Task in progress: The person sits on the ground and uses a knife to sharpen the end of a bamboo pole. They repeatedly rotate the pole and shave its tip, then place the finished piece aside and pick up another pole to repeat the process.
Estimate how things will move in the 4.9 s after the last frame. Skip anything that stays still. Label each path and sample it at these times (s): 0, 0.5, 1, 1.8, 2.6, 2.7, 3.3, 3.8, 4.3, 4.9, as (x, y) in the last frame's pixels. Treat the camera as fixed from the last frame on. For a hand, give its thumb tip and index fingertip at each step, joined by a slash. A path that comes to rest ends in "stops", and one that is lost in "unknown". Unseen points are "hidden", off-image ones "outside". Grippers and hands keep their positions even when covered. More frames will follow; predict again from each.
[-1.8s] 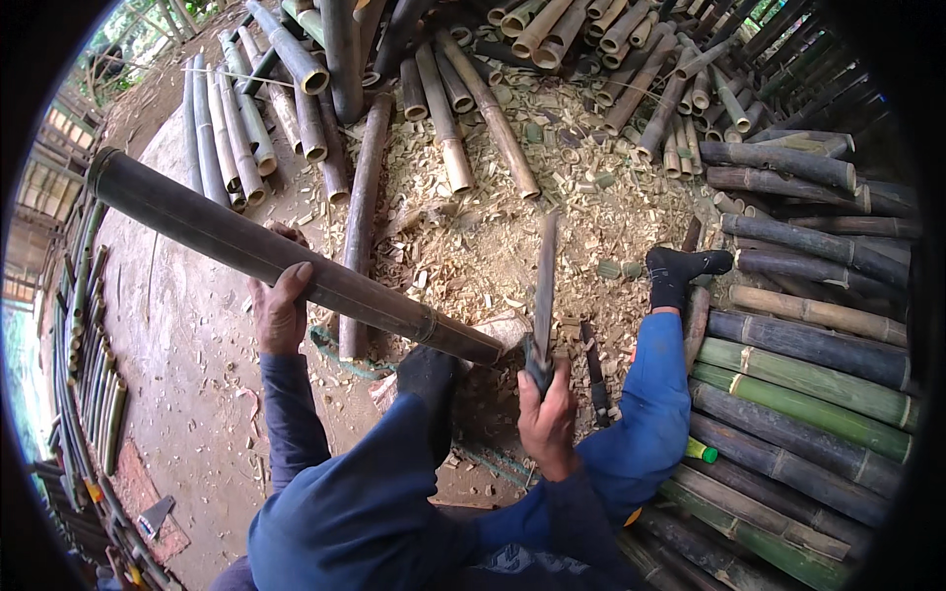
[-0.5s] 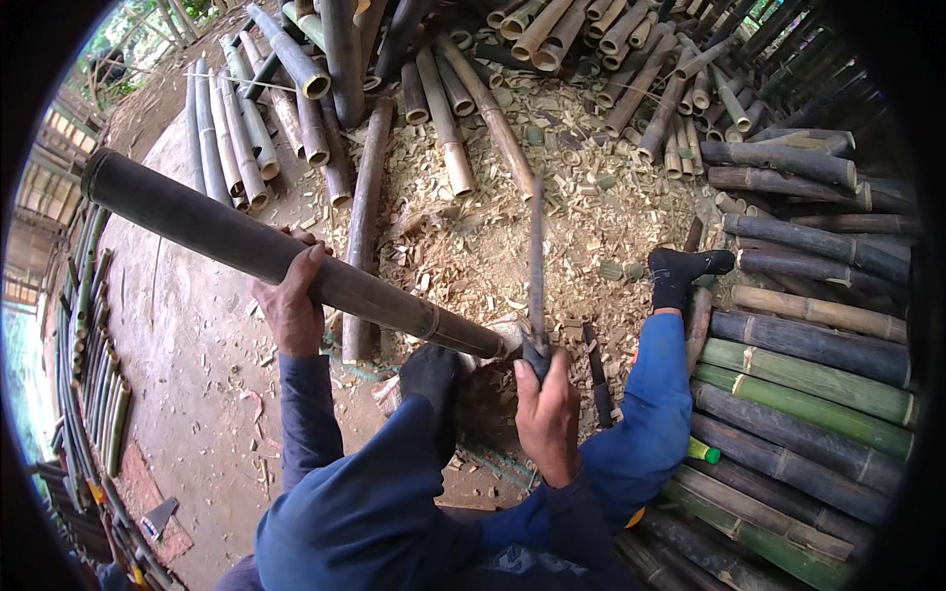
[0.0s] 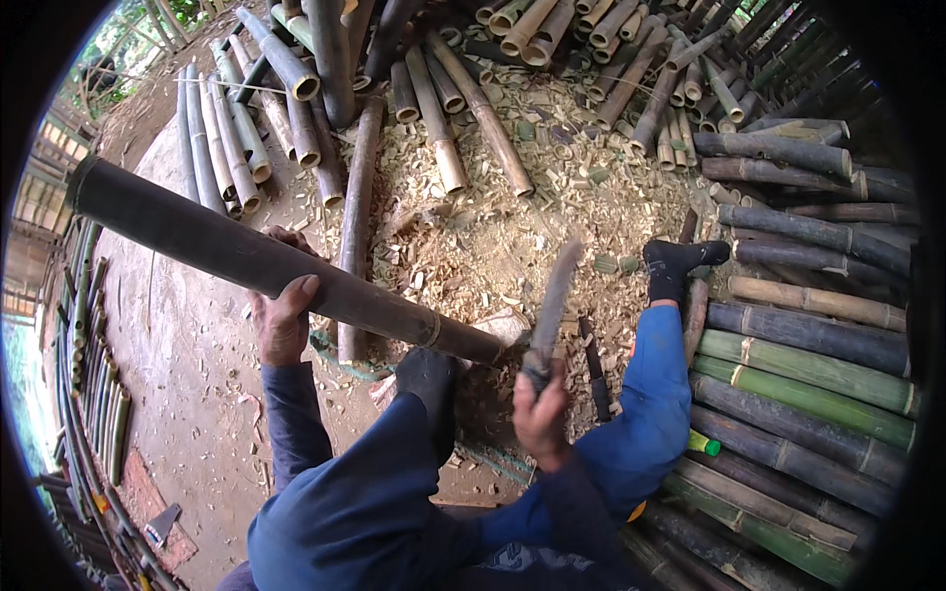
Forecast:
long knife with dark handle: (548, 318) (511, 340) (496, 320) (501, 334) (519, 324) (514, 326) (540, 324) (514, 335) (511, 346) (517, 310)
dark bamboo pole: (288, 270) (282, 282) (283, 278) (284, 284) (312, 274) (302, 280) (286, 256) (295, 285) (275, 297) (280, 288)
left hand: (307, 276)/(282, 231) (298, 253)/(281, 255) (309, 270)/(275, 238) (314, 289)/(279, 241) (291, 265)/(244, 256) (228, 261)/(211, 242) (249, 228)/(258, 217) (298, 262)/(284, 254) (354, 296)/(312, 267) (378, 293)/(327, 260)

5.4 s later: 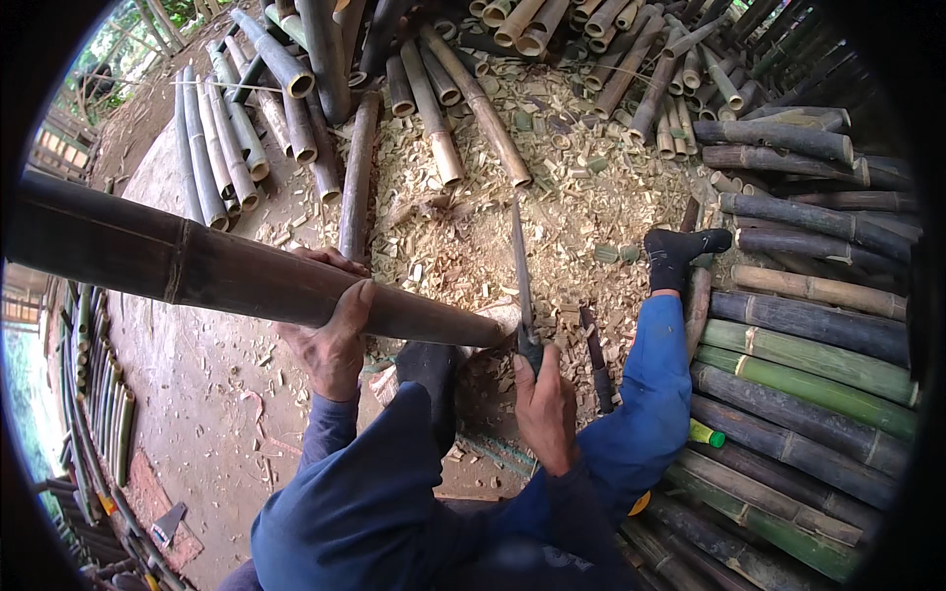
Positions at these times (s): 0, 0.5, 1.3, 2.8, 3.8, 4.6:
long knife with dark handle: (523, 288) (523, 296) (495, 313) (521, 288) (489, 308) (512, 316)
dark bamboo pole: (269, 284) (288, 283) (303, 263) (301, 285) (299, 277) (297, 286)
left hand: (368, 286)/(316, 253) (288, 257)/(279, 256) (294, 240)/(291, 234) (287, 263)/(275, 254) (288, 254)/(281, 245) (277, 254)/(264, 259)
right hand: (519, 371)/(536, 367) (524, 368)/(536, 366) (503, 358)/(521, 357) (516, 370)/(529, 364) (500, 364)/(521, 357) (501, 366)/(521, 360)

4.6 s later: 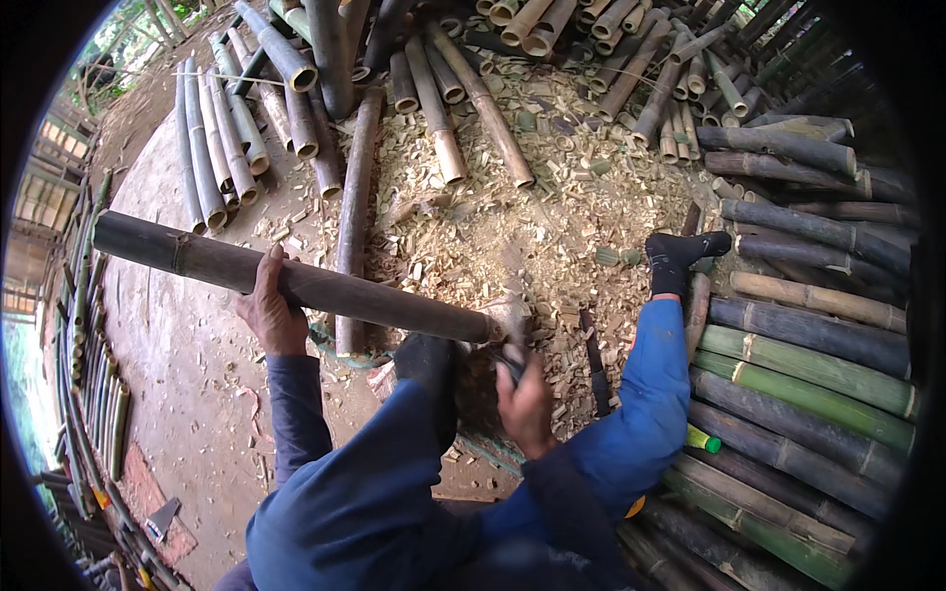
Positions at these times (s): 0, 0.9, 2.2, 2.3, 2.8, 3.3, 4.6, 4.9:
long knife with dark handle: (513, 318) (495, 320) (499, 317) (508, 303) (518, 284) (522, 304) (490, 352) (480, 357)
dark bamboo pole: (296, 284) (300, 285) (291, 285) (294, 291) (292, 291) (289, 295) (284, 296) (279, 309)
left hand: (276, 251)/(262, 256) (274, 252)/(264, 251) (258, 261)/(250, 250) (252, 262)/(243, 257) (261, 266)/(245, 248) (244, 274)/(238, 246) (226, 296)/(226, 248) (219, 315)/(217, 253)

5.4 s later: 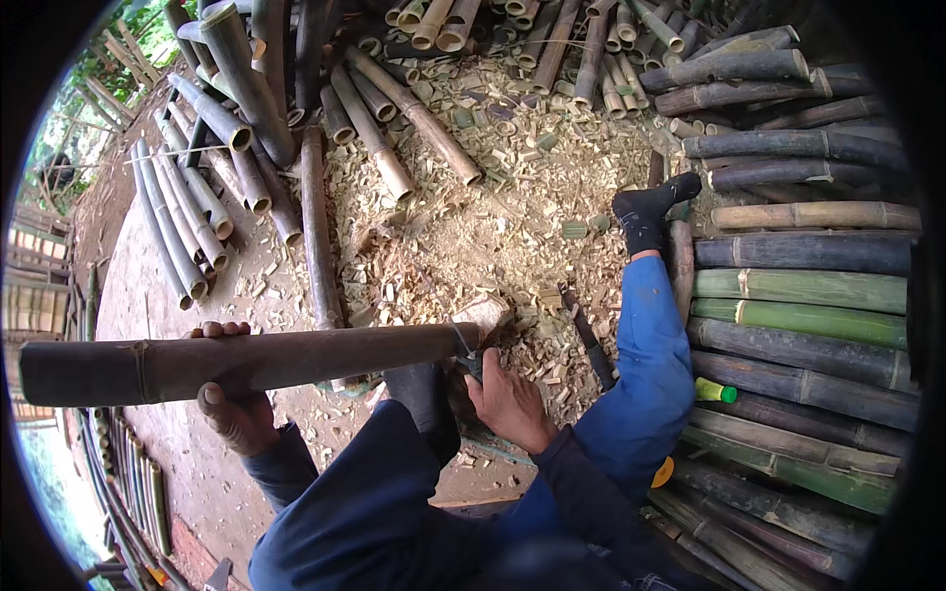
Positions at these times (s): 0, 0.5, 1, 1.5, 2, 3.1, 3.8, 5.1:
long knife with dark handle: (467, 352) (460, 360) (463, 355) (481, 354) (468, 359) (487, 320) (490, 305) (503, 303)
dark bamboo pole: (254, 362) (259, 362) (255, 378) (261, 360) (261, 363) (244, 234) (254, 290) (246, 201)
left hand: (207, 390)/(199, 323) (197, 368)/(188, 332) (218, 395)/(196, 338) (198, 381)/(187, 331) (211, 384)/(190, 341) (421, 328)/(406, 283) (312, 312)/(294, 315) (243, 232)/(276, 225)
right hand: (476, 375)/(495, 367) (468, 386)/(488, 373) (474, 382)/(492, 368) (479, 387)/(502, 371) (477, 374)/(497, 363) (497, 361)/(513, 342) (500, 360)/(523, 337) (510, 359)/(528, 347)

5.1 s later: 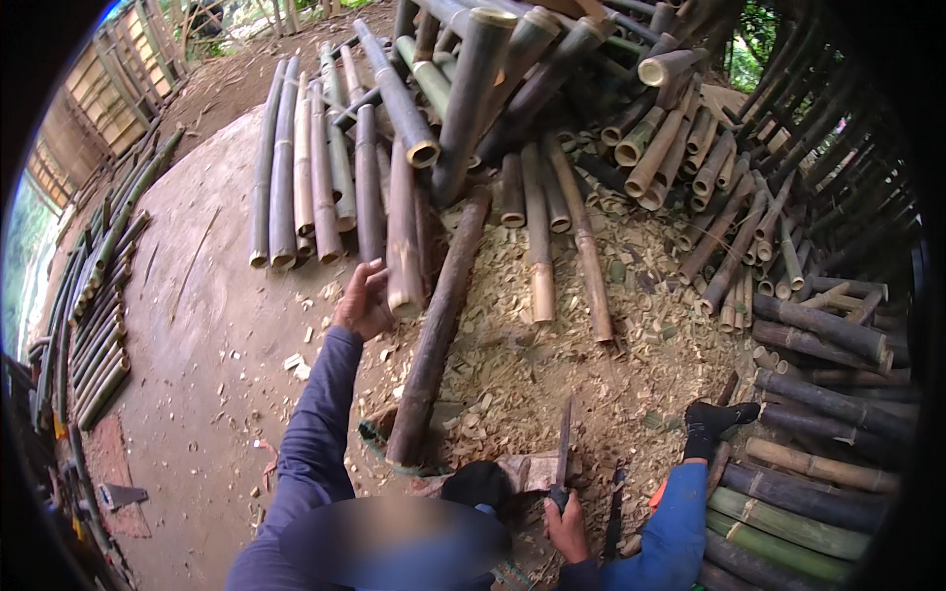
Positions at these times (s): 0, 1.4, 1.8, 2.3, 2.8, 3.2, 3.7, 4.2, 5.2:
long knife with dark handle: (563, 451) (567, 445) (566, 446) (568, 450) (686, 537) (651, 530) (616, 519) (631, 536) (604, 586)
dark bamboo pole: (402, 225) (374, 223) (374, 223) (374, 223) (367, 204) (368, 209) (396, 192) (401, 183) (401, 183)
pair of brown bamboo poles: (439, 322) (447, 321) (473, 283) (499, 230) (492, 240) stops
left hand: (378, 250)/(409, 263) (447, 396)/(400, 338) (453, 371)/(421, 297) (503, 353)/(507, 305) (373, 284)/(377, 294) (390, 307)/(350, 302) (414, 259)/(370, 242) (424, 254)/(421, 241) (409, 454)/(409, 434)
right hand: (547, 500)/(561, 493) (543, 490)/(563, 483) (543, 491)/(556, 484) (544, 496)/(548, 493) (647, 569)/(654, 557) (610, 574)/(616, 563) (578, 570)/(584, 565) (592, 581)/(595, 573) outside

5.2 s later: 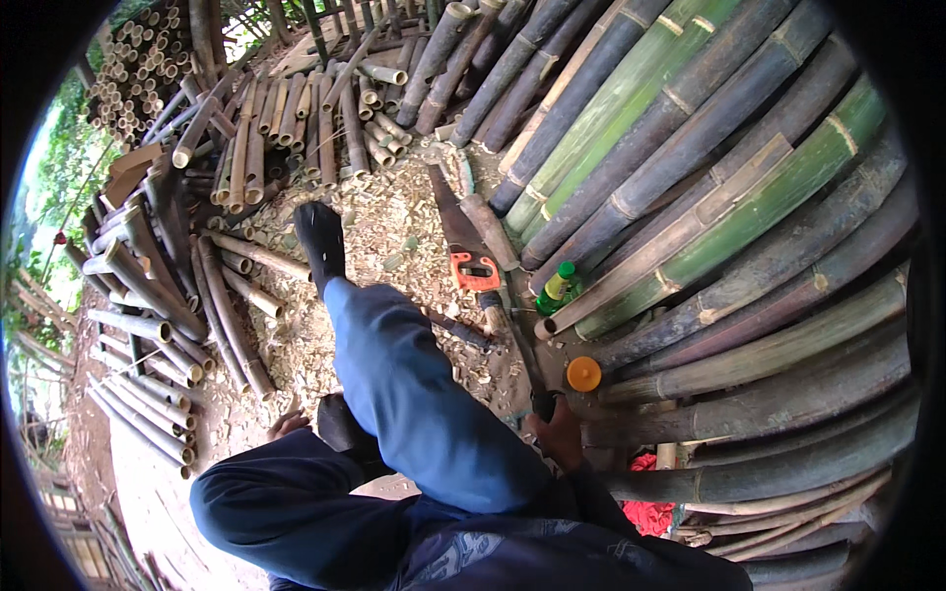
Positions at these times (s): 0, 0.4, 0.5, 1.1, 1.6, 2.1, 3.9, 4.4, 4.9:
worn sack-like chopping pad: (358, 377) (358, 377) (358, 377) (349, 389) (355, 341) (364, 342) hidden hidden hidden
left hand: (293, 448)/(292, 441) (317, 490)/(308, 481) (326, 497)/(315, 487) (358, 448)/(338, 426) (328, 356)/(328, 326) (326, 347)/(322, 315) (353, 289)/(352, 277) (364, 293)/(361, 280) (381, 296)/(379, 285)
right hand: (529, 416)/(550, 397) (520, 421)/(536, 406) (519, 418)/(535, 404) (510, 404)/(524, 392) (507, 399)/(520, 390) (518, 375)/(529, 369) (474, 296)/(474, 269) (427, 315)/(436, 280) (433, 301)/(428, 284)

